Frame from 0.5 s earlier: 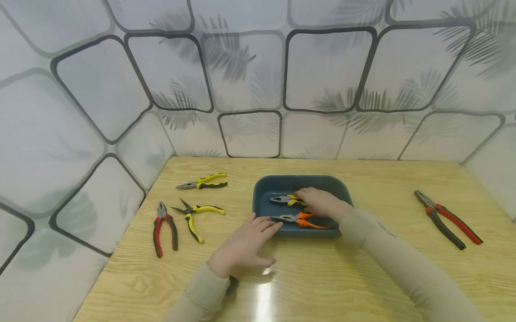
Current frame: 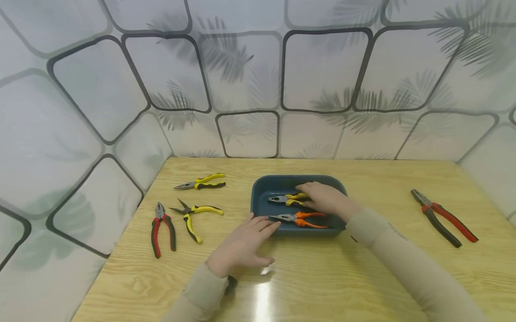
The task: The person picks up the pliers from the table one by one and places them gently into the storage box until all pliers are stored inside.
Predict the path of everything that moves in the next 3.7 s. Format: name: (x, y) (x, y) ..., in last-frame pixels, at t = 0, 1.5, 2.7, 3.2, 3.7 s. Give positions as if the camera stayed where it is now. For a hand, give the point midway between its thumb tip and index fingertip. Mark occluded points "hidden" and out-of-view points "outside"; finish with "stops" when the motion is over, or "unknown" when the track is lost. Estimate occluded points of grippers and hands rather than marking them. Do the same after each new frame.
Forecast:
right hand: (298, 197) (343, 187) (392, 194) (413, 206) (418, 209)

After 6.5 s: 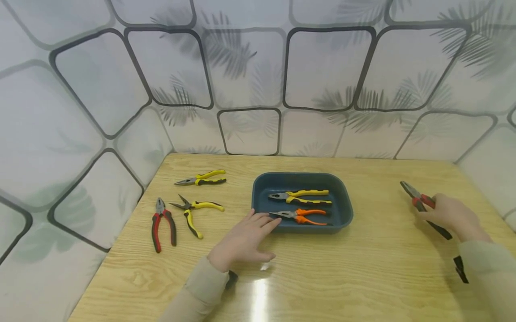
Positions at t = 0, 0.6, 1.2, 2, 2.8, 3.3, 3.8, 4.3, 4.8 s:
large red and black pliers: hidden (403, 193) (378, 186) (343, 184) (312, 192) (304, 201) (303, 209) stops

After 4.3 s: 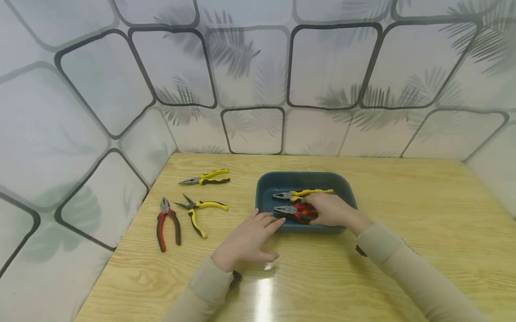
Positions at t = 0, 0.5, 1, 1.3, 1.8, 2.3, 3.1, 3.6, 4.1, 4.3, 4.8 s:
right hand: (305, 214) (305, 214) (304, 215) (304, 216) (307, 220) (308, 218) (312, 205) (314, 207) (316, 208) (320, 209) (328, 213)

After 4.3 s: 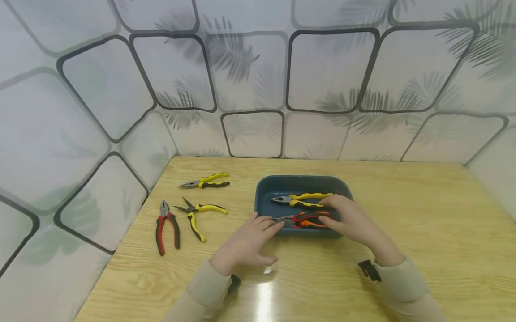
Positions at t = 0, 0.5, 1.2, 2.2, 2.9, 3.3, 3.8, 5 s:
right hand: (319, 212) (327, 217) (327, 231) (328, 236) (333, 228) stops

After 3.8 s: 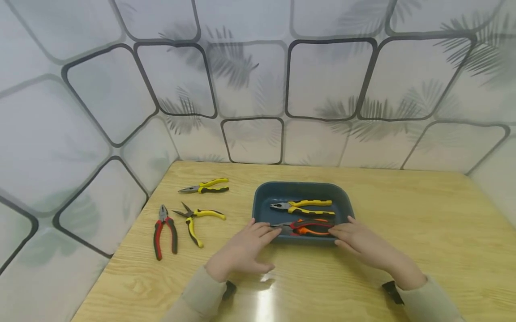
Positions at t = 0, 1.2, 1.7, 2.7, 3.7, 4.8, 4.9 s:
left hand: (277, 247) (277, 237) (271, 231) (233, 238) (197, 228) (205, 220) (206, 219)

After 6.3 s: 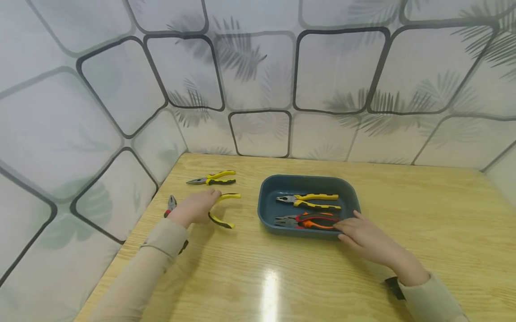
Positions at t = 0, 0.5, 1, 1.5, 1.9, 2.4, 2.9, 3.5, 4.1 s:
open yellow needle-nose pliers: (210, 204) (215, 201) (225, 195) (251, 194) (270, 191) (291, 189) (299, 187) (306, 194) (306, 196)
left hand: (215, 209) (218, 206) (228, 200) (252, 196) (272, 193) (291, 191) (300, 193) (305, 201) (305, 201)

